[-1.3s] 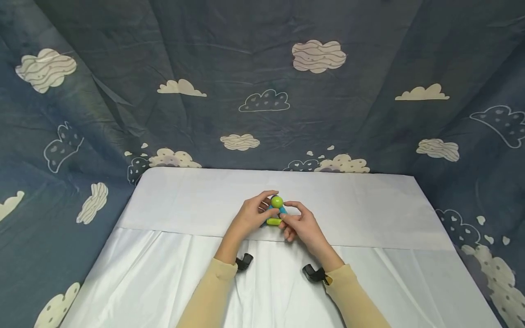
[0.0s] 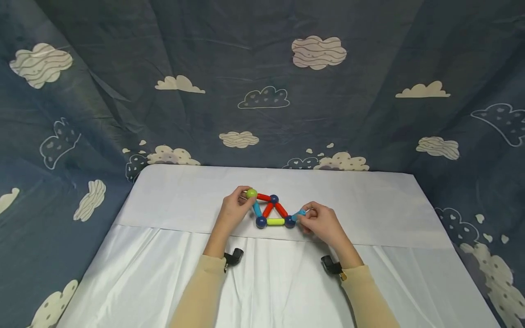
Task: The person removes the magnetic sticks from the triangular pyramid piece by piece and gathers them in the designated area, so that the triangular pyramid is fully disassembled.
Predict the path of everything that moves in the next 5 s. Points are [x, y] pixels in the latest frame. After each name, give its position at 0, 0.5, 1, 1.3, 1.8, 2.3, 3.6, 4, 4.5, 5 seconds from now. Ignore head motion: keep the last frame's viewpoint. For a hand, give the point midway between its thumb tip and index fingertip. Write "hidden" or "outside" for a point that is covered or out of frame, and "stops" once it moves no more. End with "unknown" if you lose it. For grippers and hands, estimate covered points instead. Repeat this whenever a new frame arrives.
green magnetic ball: [252, 194] [248, 199] [250, 202] [254, 204] [263, 215] [266, 222] stops
light blue magnetic stick: [257, 209] [255, 212] [258, 213] [262, 215] [273, 226] [278, 232] stops
light blue magnetic stick: [299, 214] [305, 224] [306, 229] [313, 232] [325, 236] [339, 241] [345, 247] [339, 244] stops
red magnetic stick: [263, 197] [262, 200] [264, 203] [268, 204] [276, 214] [280, 218] [288, 212] stops
red magnetic stick: [267, 210] [269, 211] [273, 213] [276, 214] [287, 224] [291, 230] [298, 228] hidden hidden hidden
red magnetic stick: [281, 210] [283, 211] [286, 212] [290, 215] hidden hidden hidden hidden [314, 224] [314, 224]
lime green magnetic stick: [276, 221] [278, 223] [281, 224] [285, 227] [297, 235] [302, 239] [306, 237] hidden hidden hidden
dark blue magnetic ball: [274, 200] [275, 200] [278, 202] [282, 204] [289, 210] [294, 213] [303, 211] stops
dark blue magnetic ball: [261, 222] [263, 224] [267, 225] [270, 227] [282, 238] [288, 242] [293, 237] hidden hidden hidden
dark blue magnetic ball: [290, 221] [292, 222] [296, 223] [299, 226] [311, 234] hidden hidden [325, 236] stops
left hand: [262, 192] [258, 196] [260, 200] [264, 203] [273, 215] [282, 226] [281, 226] stops
right hand: [307, 214] [316, 226] [316, 225] [307, 204] [294, 206] [291, 214] [295, 209] [287, 222] [282, 225] [282, 226]

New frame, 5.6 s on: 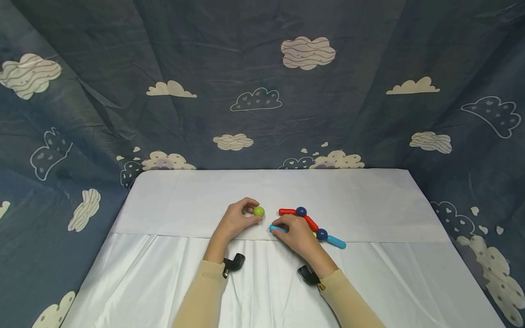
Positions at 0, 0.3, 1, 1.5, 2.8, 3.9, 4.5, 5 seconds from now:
green magnetic ball: [259, 211] [230, 196] [187, 183] [192, 184] stops
light blue magnetic stick: [276, 229] [276, 229] [277, 229] [277, 229] [278, 231] [276, 231] [254, 203] [245, 191]
lime green magnetic stick: hidden [314, 235] [314, 235] [314, 235] [305, 234] stops
left hand: [268, 210] [239, 195] [195, 183] [196, 183] [287, 231] [282, 229] [260, 203] [248, 189]
right hand: [278, 227] [278, 227] [279, 228] [279, 227] [300, 231] stops

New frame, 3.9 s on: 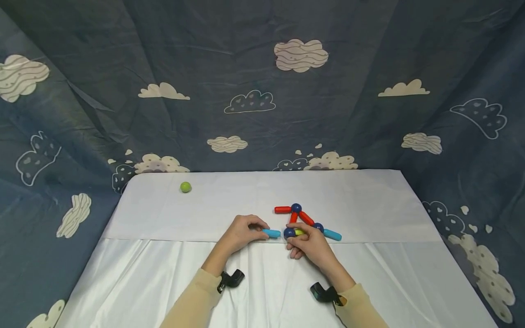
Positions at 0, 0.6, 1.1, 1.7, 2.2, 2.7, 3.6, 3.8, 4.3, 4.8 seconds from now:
light blue magnetic stick: [272, 233] [249, 206] [239, 193] stops
red magnetic stick: [283, 210] [282, 210] [282, 210] [282, 210] [279, 211] [269, 219] stops
red magnetic stick: [294, 219] [293, 218] [293, 218] [293, 219] [290, 219] [282, 226] [284, 232] stops
red magnetic stick: [306, 218] [306, 218] [306, 218] [306, 219] [303, 219] [295, 222] [295, 225] hidden hidden hidden
dark blue magnetic ball: [296, 209] [296, 208] [296, 208] [296, 209] [292, 209] [282, 214] [282, 218] stops
dark blue magnetic ball: [289, 234] [289, 234] [289, 234] [288, 234] [288, 236] [283, 242] [286, 247] stops
left hand: [277, 231] [255, 205] [243, 191] [241, 190] [261, 208] [273, 218] stops
right hand: [294, 231] [294, 230] [294, 231] [294, 231] [292, 233] [288, 239] [298, 207] [289, 211] [289, 217] [289, 217]

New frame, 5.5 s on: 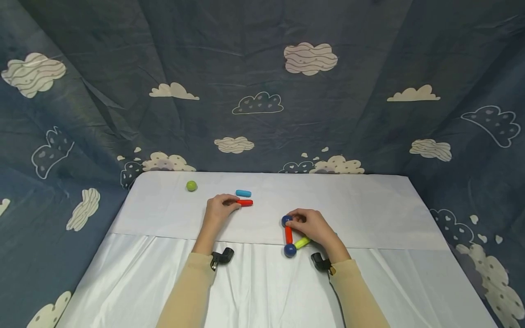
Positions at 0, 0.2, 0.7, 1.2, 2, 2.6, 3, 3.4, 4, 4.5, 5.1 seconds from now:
red magnetic stick: hidden hidden hidden hidden [292, 225] [291, 225] [294, 222] [306, 214] [309, 212] stops
lime green magnetic stick: [302, 242] [302, 242] [302, 243] [303, 243] [299, 242] [299, 241] [301, 239] [309, 234] [308, 231] hidden hidden
dark blue magnetic ball: [286, 220] [287, 220] [287, 221] [287, 221] [278, 223] [278, 224] [276, 223] [273, 224] [271, 226] [270, 226] [268, 220]
dark blue magnetic ball: [290, 251] [290, 251] [290, 251] [290, 251] [291, 253] [291, 252] [294, 249] [299, 241] [299, 236] [297, 227] [297, 228]
left hand: [248, 201] [247, 198] [245, 197] [261, 205] [286, 223] [285, 223] [284, 223] [283, 223] [281, 227] [281, 226] [278, 221]
right hand: [294, 219] [294, 219] [294, 220] [296, 220] [297, 226] [296, 226] [300, 222] [311, 215] [306, 210] [291, 226] [292, 231]

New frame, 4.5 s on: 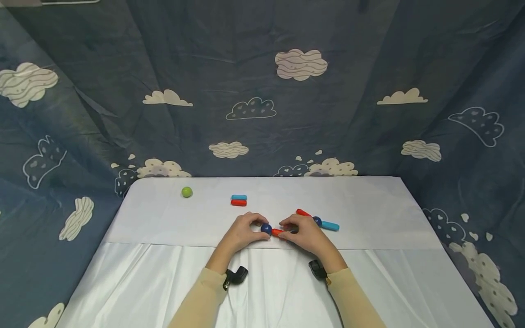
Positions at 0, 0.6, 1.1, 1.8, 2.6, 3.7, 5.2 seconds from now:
light blue magnetic stick: [331, 226] [331, 226] [331, 226] [331, 226] [331, 226] [331, 226] [314, 216]
red magnetic stick: [278, 232] [280, 233] [281, 232] [280, 232] [280, 232] [281, 232] [268, 229]
red magnetic stick: [304, 213] [304, 213] [304, 213] [304, 213] [304, 213] [304, 213] [288, 208]
dark blue magnetic ball: [266, 230] [263, 223] [258, 215] [180, 187] [173, 192] stops
dark blue magnetic ball: [293, 230] [293, 231] [293, 230] [293, 230] [293, 230] [293, 230] [281, 230]
dark blue magnetic ball: [317, 220] [317, 220] [317, 220] [317, 220] [317, 220] [317, 220] [300, 213]
left hand: [277, 229] [274, 224] [268, 213] [189, 186] [181, 191] [193, 186] [272, 225]

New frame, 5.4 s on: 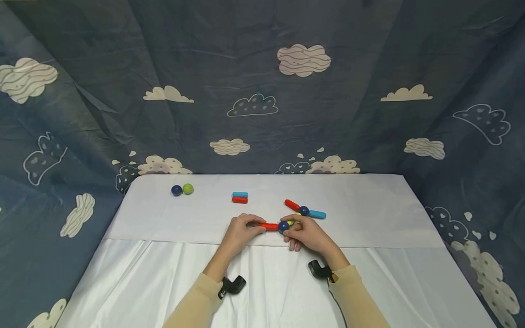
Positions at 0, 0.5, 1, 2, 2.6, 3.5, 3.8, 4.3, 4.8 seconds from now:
red magnetic stick: [270, 227] [270, 228] [256, 217] [239, 206] stops
dark blue magnetic ball: [283, 227] [284, 225] [286, 223] [286, 223] [286, 223] [279, 227] [280, 228] [282, 229] [236, 196]
left hand: [273, 224] [274, 225] [259, 215] [242, 204] [250, 205] [289, 226] [289, 226] [291, 227] [244, 196]

